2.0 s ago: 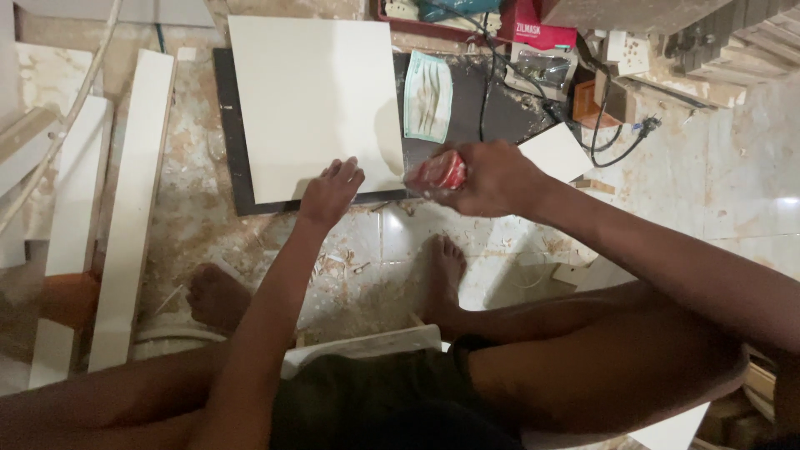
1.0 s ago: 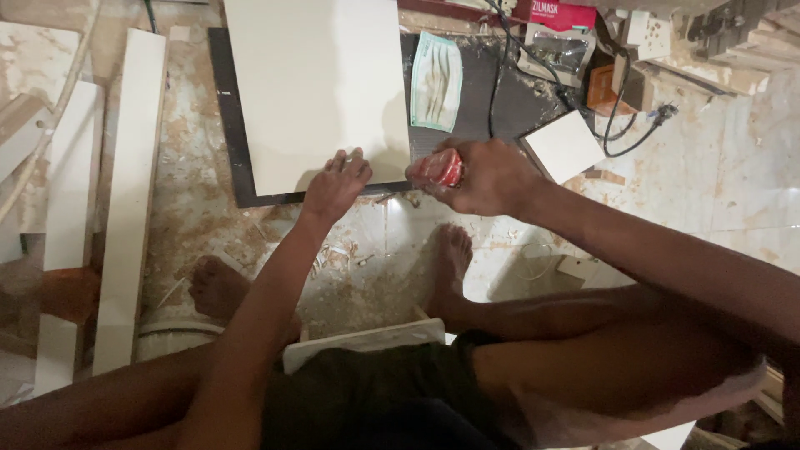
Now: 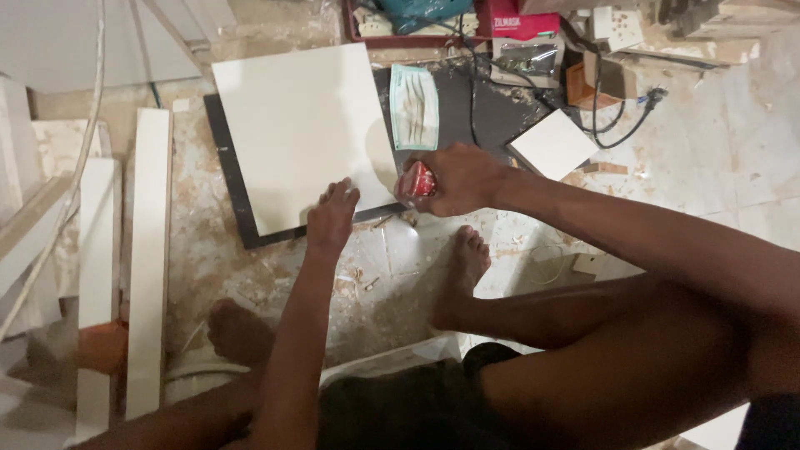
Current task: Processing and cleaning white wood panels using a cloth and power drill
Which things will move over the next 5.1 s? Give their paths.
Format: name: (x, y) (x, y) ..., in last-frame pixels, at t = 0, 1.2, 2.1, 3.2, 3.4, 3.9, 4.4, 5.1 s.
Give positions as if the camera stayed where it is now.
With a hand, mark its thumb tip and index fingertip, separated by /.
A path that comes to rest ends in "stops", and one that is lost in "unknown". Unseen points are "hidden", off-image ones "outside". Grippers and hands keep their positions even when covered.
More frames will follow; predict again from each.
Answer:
red power drill: (419, 181) (421, 162) (415, 167) (411, 168) (439, 145) (426, 111) (230, 225) (210, 242)
left hand: (345, 209)/(356, 194) (347, 208)/(356, 194) (350, 204)/(356, 192) (351, 201)/(359, 191) (353, 206)/(359, 192) (435, 247)/(433, 228) (329, 217)/(321, 221) (326, 217)/(331, 229)
right hand: (415, 205)/(410, 175) (413, 194)/(411, 157) (409, 187)/(412, 156) (406, 190)/(408, 162) (422, 177)/(427, 145) (411, 154)/(409, 104) (234, 264)/(221, 216) (215, 273)/(205, 229)

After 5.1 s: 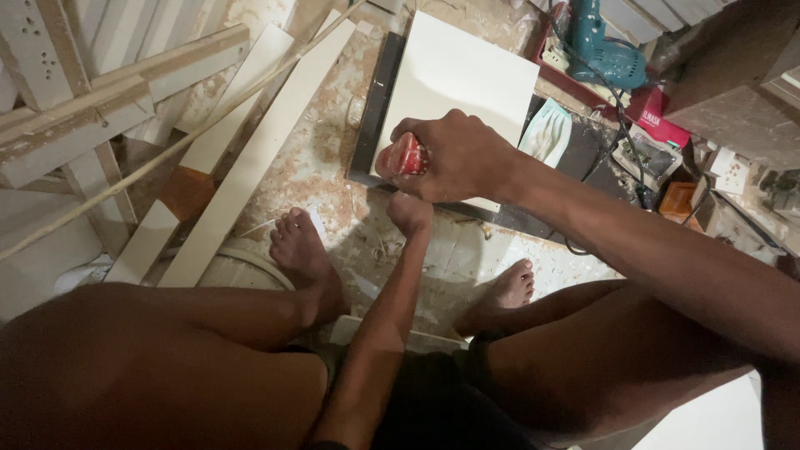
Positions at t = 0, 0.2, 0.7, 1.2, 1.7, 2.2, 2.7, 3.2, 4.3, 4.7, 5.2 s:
red power drill: (404, 156) (402, 160) (390, 154) (389, 154) (395, 152) (419, 135) (416, 133) (412, 133) (404, 127) (490, 112) (601, 219)
left hand: (424, 188)/(422, 201) (422, 190)/(419, 202) (418, 193)/(415, 204) (421, 192)/(416, 203) (424, 186)/(417, 197) (426, 187)/(419, 198) (427, 186)/(419, 199) (416, 191)/(414, 195) (405, 180)/(394, 188) (425, 186)/(407, 191) (509, 186)/(542, 204)
right hand: (399, 184)/(398, 143) (400, 186)/(398, 148) (392, 183)/(392, 148) (396, 177)/(392, 143) (385, 178)/(391, 143) (404, 161)/(411, 135) (409, 156)/(412, 130) (396, 155)/(413, 137) (394, 154)/(403, 127) (452, 145)/(461, 103) (563, 247)/(603, 207)

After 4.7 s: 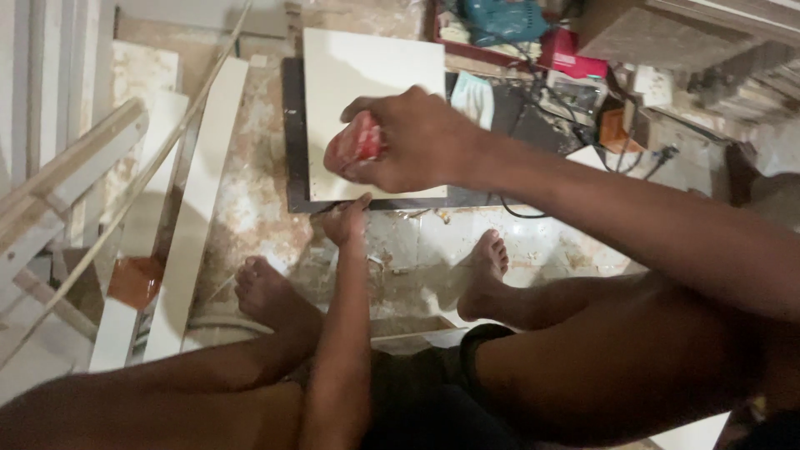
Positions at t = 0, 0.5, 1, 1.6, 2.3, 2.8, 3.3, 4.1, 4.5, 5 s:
red power drill: (358, 140) (518, 187) (504, 201) (521, 167) (521, 178) stops
pair of white wood panels: (375, 100) (375, 100) (375, 100) (375, 100) (368, 138) (423, 113) outside outside outside outside
left hand: (368, 197)/(355, 207) (438, 177)/(478, 181) (491, 201)/(490, 195) (306, 214)/(292, 219) (324, 184)/(302, 198) unknown
right hand: (344, 176)/(345, 129) (503, 219)/(521, 174) (490, 227)/(511, 181) (489, 173)/(525, 157) (411, 212)/(436, 201) (489, 153)/(502, 173) outside outside outside outside

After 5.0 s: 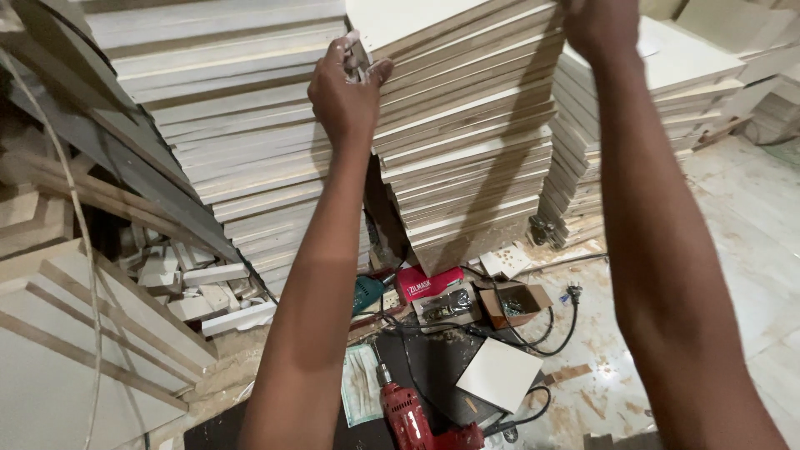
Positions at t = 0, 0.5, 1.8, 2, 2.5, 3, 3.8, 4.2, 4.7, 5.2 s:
pair of white wood panels: outside outside outside outside (323, 416) (270, 439) (291, 435) stops
light blue face mask: (361, 384) (361, 384) (361, 384) (361, 384) (361, 384) (361, 384) (369, 356) outside outside (305, 384)
left hand: (389, 64)/(354, 38) (412, 321)/(408, 297) outside (530, 432)/(534, 423) outside/(170, 447) outside/(180, 438) outside outside outside outside
right hand: outside (632, 449)/(635, 424) outside outside (338, 395)/(331, 385) (296, 392)/(295, 392) (367, 383)/(375, 376) outside outside (306, 418)/(313, 385)

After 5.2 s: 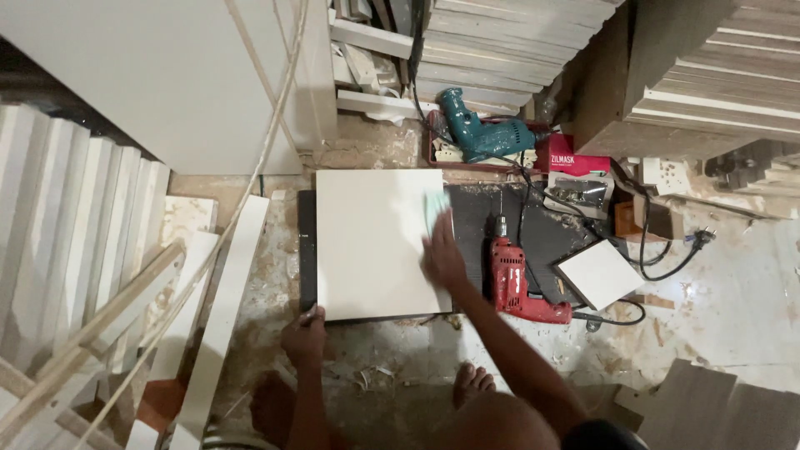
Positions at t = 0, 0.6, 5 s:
light blue face mask: (436, 210) (482, 349) hidden
right hand: (424, 240)/(441, 214) (497, 367)/(506, 362) unknown

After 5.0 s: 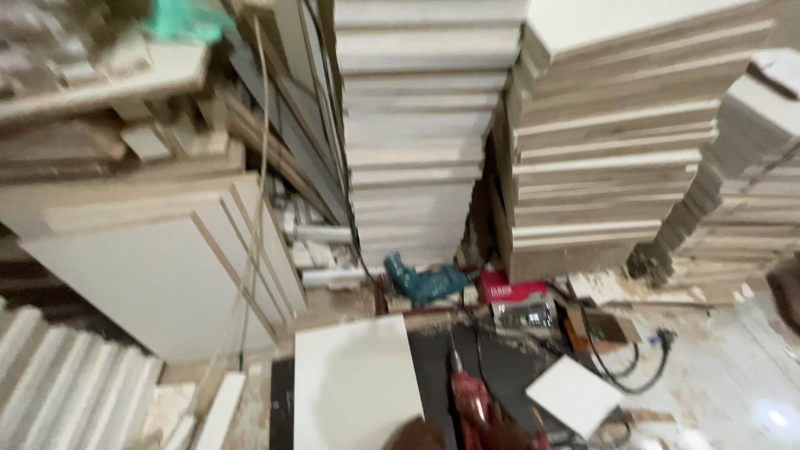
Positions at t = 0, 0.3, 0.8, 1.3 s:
red power drill: hidden (482, 385) (437, 412) (421, 414)

